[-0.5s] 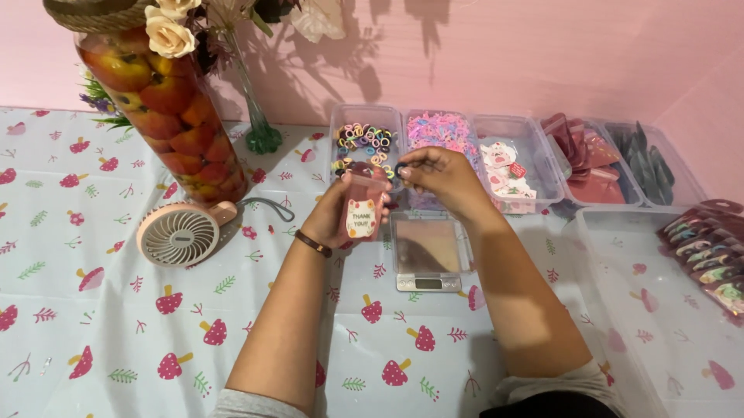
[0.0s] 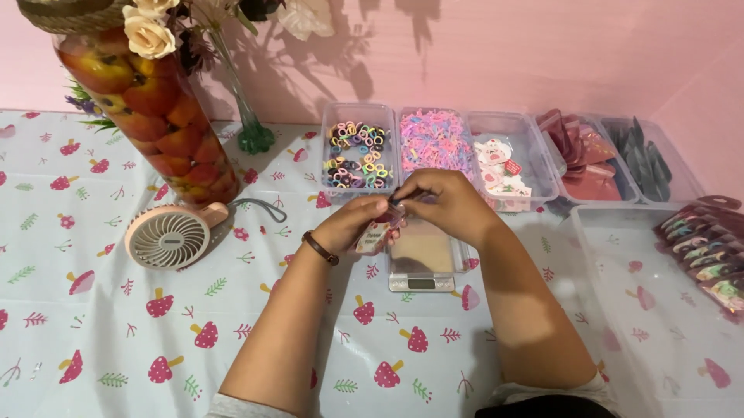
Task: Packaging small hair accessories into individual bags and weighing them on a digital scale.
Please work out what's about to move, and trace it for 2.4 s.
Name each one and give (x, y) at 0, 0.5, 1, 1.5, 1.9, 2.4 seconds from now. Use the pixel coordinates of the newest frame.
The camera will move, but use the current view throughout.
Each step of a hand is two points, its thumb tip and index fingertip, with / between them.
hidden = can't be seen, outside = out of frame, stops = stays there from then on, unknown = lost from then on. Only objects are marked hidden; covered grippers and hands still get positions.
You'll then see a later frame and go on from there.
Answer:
small dark hair tie: (394, 201) (389, 222) (387, 223) (384, 224) (381, 227) (379, 229)
left hand: (385, 203)/(402, 213) (390, 205)/(402, 212) (388, 205)/(409, 203) (380, 200)/(400, 202) (381, 198)/(406, 197) (393, 206)/(413, 198)
right hand: (400, 206)/(396, 197) (428, 225)/(397, 205) (420, 216)/(399, 204) (411, 215)/(388, 196) (410, 213)/(391, 192) (413, 225)/(403, 201)

